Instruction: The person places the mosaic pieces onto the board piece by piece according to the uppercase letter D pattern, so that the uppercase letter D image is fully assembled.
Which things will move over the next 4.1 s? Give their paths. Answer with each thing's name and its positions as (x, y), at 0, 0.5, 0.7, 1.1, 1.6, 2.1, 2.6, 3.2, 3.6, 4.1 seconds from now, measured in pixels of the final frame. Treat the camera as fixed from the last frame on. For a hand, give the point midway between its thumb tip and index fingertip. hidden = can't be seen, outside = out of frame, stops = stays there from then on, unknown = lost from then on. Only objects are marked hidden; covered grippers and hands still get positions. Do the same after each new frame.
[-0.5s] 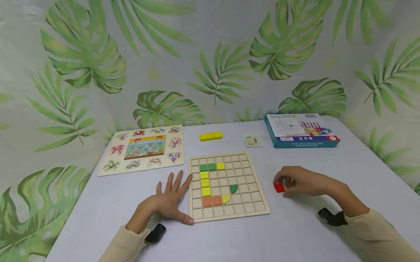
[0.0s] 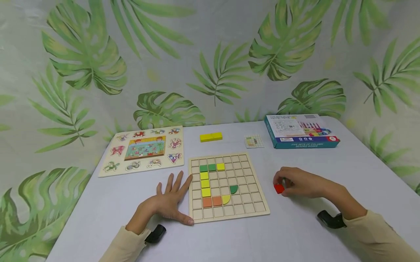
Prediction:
red square mosaic piece: (280, 188) (272, 184) (265, 181) (247, 178) (233, 181) stops
right hand: (279, 189) (273, 186) (265, 182) (248, 180) (235, 183) (234, 181) (253, 175) (277, 173) (280, 175) (275, 173)

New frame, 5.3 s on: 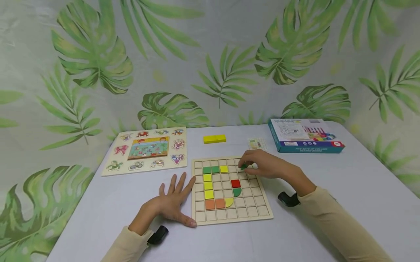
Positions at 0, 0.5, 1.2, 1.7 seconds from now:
green quarter-circle mosaic piece: (244, 167) (235, 171) (234, 174) hidden
right hand: (244, 170) (238, 173) (237, 176) unknown

